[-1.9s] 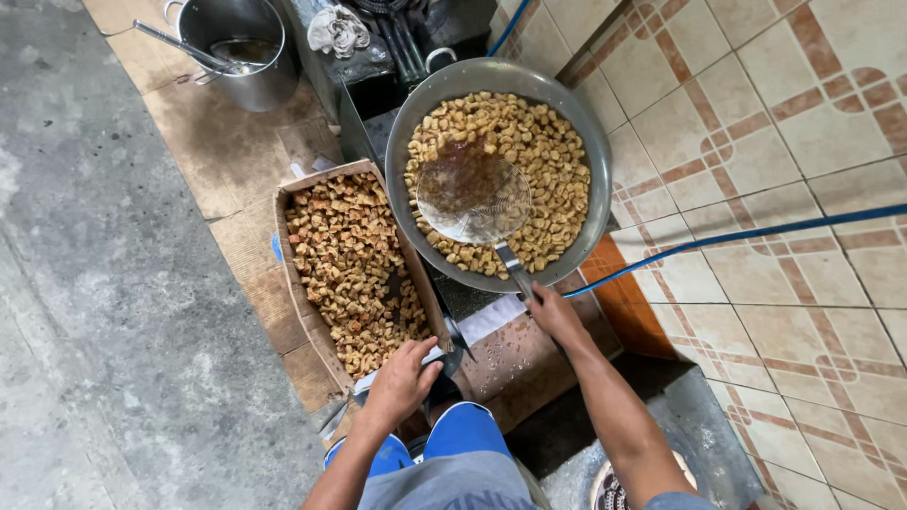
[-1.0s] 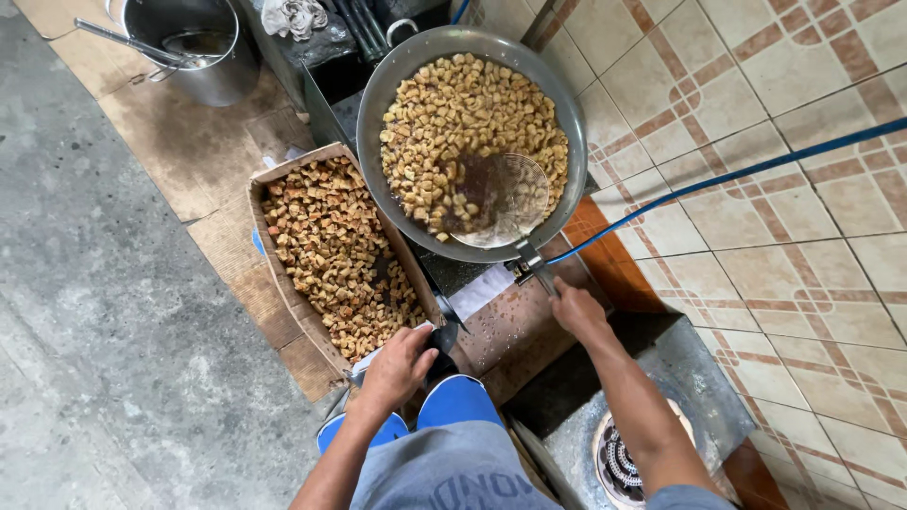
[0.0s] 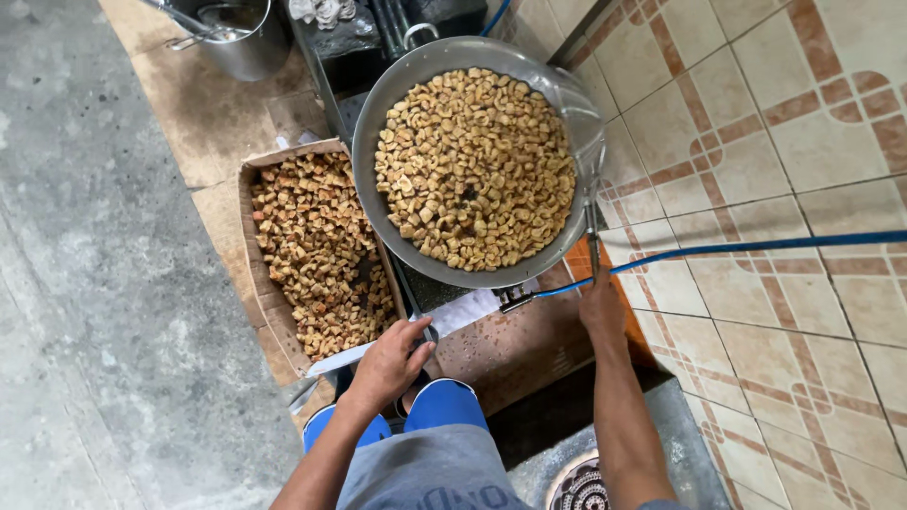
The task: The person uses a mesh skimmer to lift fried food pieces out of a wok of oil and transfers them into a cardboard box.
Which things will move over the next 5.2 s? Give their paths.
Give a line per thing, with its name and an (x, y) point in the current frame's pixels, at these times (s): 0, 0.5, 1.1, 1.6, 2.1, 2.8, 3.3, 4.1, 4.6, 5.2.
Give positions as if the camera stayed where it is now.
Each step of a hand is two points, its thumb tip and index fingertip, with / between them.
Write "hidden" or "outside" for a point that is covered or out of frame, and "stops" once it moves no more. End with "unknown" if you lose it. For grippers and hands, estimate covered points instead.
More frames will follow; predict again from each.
wire mesh skimmer with long black handle: (587, 191) (527, 230) (494, 236) (533, 198) (561, 96) (551, 197) (529, 172) (520, 154) (573, 216) (576, 164)
left hand: (430, 348)/(426, 320) (416, 364)/(411, 336) (380, 357)/(379, 328) (432, 334)/(426, 309) (457, 331)/(445, 308) (448, 337)/(440, 310) (457, 334)/(445, 308) (471, 326)/(458, 301) (470, 327)/(461, 302) (488, 327)/(482, 299)
right hand: (586, 283)/(604, 267) (517, 281)/(519, 279) (493, 318)/(494, 307) (564, 266)/(563, 247) (621, 150)/(612, 137) (622, 273)/(620, 248) (573, 225)/(572, 212) (594, 171)/(589, 163) (649, 289)/(642, 265) (600, 257)/(610, 235)

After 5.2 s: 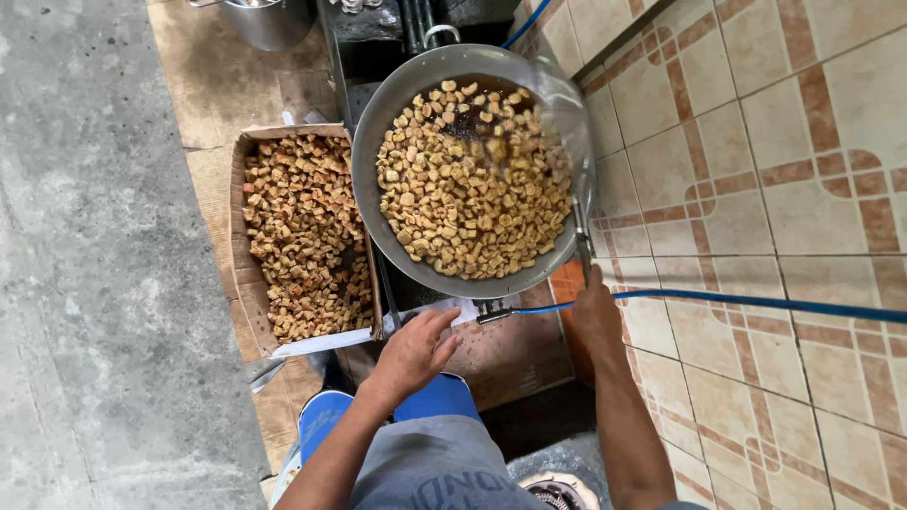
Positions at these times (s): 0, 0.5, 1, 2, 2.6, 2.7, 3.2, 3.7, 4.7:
wire mesh skimmer with long black handle: (575, 191) (529, 257) (481, 204) (541, 265) (447, 243) (447, 241) (418, 213) (457, 227) (386, 205)
left hand: (457, 340)/(456, 311) (414, 348)/(417, 319) (303, 310)/(316, 282) (312, 321)/(326, 294) (247, 241)/(273, 227) (235, 218)/(262, 204) (211, 194)/(242, 182) (201, 193)/(232, 177) (170, 14)/(211, 24)
right hand: (583, 288)/(596, 267) (503, 300)/(507, 297) (453, 287)/(475, 273) (485, 343)/(514, 337) (399, 272)/(398, 272) (388, 276)/(399, 276) (355, 263)/(375, 259) (385, 285)/(413, 286) (315, 202)/(336, 215)

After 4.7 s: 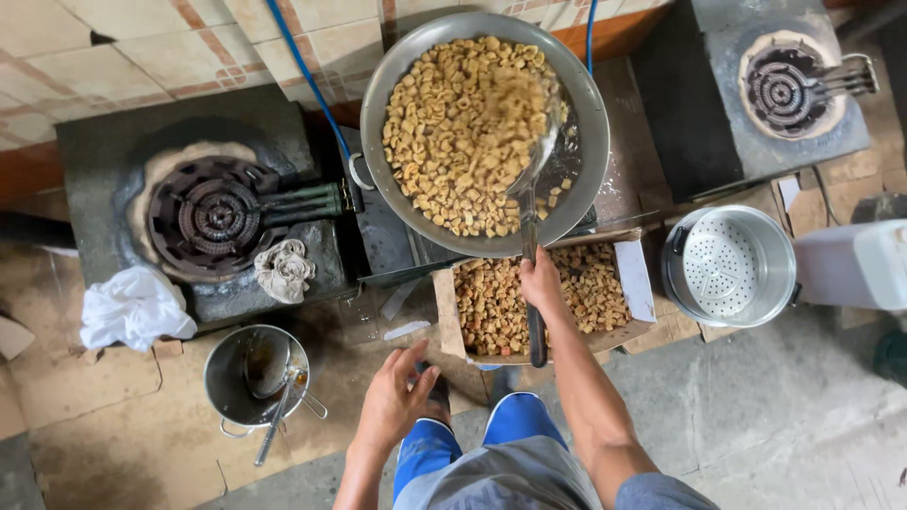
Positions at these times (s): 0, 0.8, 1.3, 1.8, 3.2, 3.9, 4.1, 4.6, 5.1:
wire mesh skimmer with long black handle: (527, 195) (498, 191) (546, 197) (458, 246) (504, 242) (478, 274) (480, 274) (492, 279) (535, 263)
left hand: (436, 373)/(425, 342) (461, 358)/(450, 328) (428, 339)/(427, 307) (307, 323)/(318, 291) (458, 374)/(452, 345) (483, 421)/(457, 365) (480, 426)/(458, 369) (515, 423)/(496, 375) (517, 390)/(503, 362)
right hand: (527, 262)/(532, 245) (517, 259)/(524, 242) (523, 296)/(548, 268) (406, 279)/(410, 280) (484, 327)/(480, 329) (464, 358)/(480, 342) (466, 363)/(480, 346) (488, 368)/(501, 356) (561, 355)/(568, 347)

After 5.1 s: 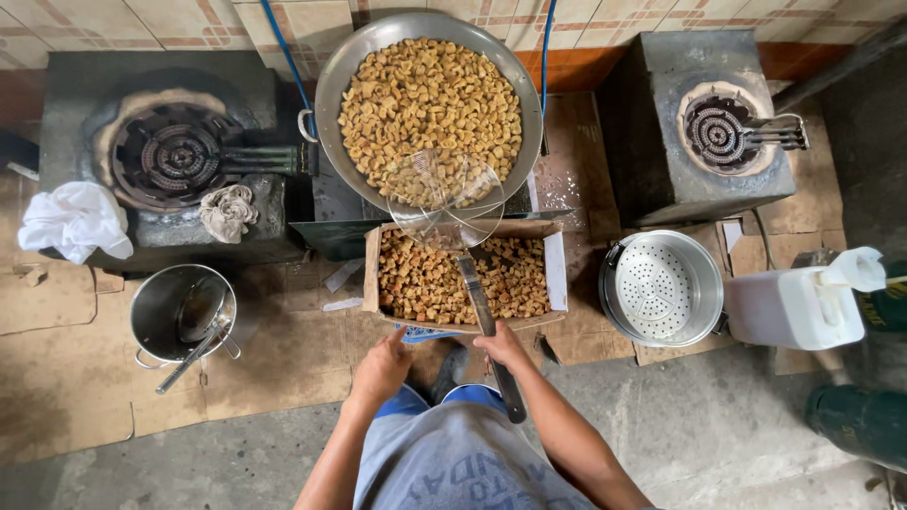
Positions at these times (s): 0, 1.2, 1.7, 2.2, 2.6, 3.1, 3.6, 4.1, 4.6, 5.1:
wire mesh skimmer with long black handle: (459, 248) (491, 230) (500, 220) (508, 219) (512, 211) (519, 209) (522, 198) (524, 196) (525, 204) (536, 186)
left hand: (410, 353)/(404, 328) (461, 321)/(452, 302) (486, 319)/(472, 298) (483, 307)/(472, 290) (475, 304)/(465, 285) (491, 303)/(475, 283) (540, 283)/(504, 260) (542, 287)/(503, 264) (528, 295)/(494, 265) (537, 271)/(499, 248)
right hand: (474, 339)/(484, 333) (534, 313)/(542, 309) (555, 302)/(559, 293) (551, 300)/(558, 287) (554, 297)/(560, 290) (570, 289)/(573, 280) (587, 261)/(588, 252) (589, 261)/(590, 254) (587, 269)/(590, 257) (601, 244)/(602, 237)

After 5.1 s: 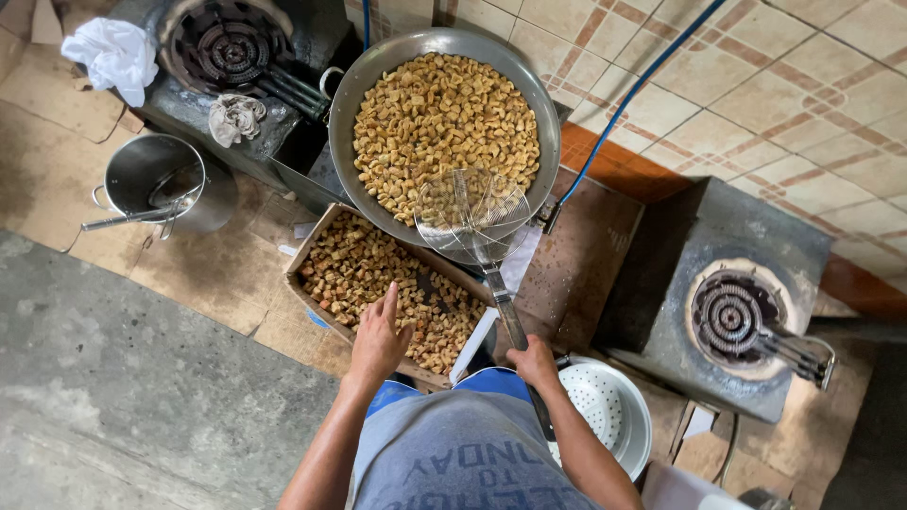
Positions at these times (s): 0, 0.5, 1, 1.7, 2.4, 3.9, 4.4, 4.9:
wire mesh skimmer with long black handle: (488, 262) (506, 218) (551, 98) (507, 157) (504, 161) (537, 133) (491, 125) (458, 65)
left hand: (411, 327)/(388, 283) (474, 317)/(447, 279) (484, 333)/(452, 301) (449, 339)/(419, 311) (474, 319)/(443, 295) (526, 278)/(492, 260) (526, 290)/(491, 274) (535, 261)/(502, 245)
right hand: (511, 351)/(520, 347) (564, 305)/(562, 299) (595, 173)/(602, 155) (561, 222)/(563, 203) (559, 205)/(556, 189) (644, 144)/(631, 135) (567, 142)/(558, 133) (511, 54)/(498, 44)

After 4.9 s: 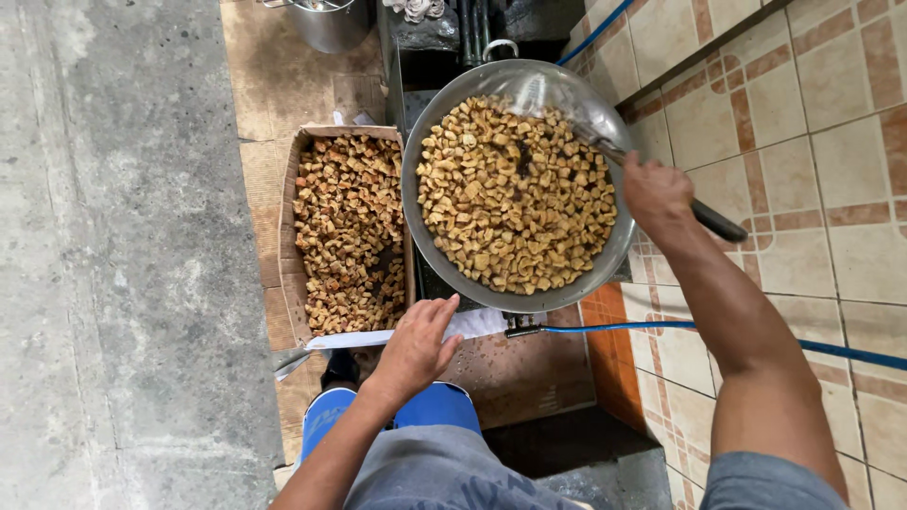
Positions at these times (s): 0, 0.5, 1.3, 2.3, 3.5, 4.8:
wire mesh skimmer with long black handle: (592, 142) (603, 228) (586, 245) (530, 250) (624, 241) (516, 248)
left hand: (461, 338)/(454, 298) (454, 336)/(448, 296) (465, 338)/(465, 298) (351, 295)/(371, 259) (342, 308)/(358, 270) (271, 201)/(304, 172)
right hand: (636, 181)/(638, 163) (704, 305)/(690, 282) (588, 342)/(602, 326) (477, 316)/(498, 306) (600, 323)/(621, 310) (457, 313)/(480, 311)

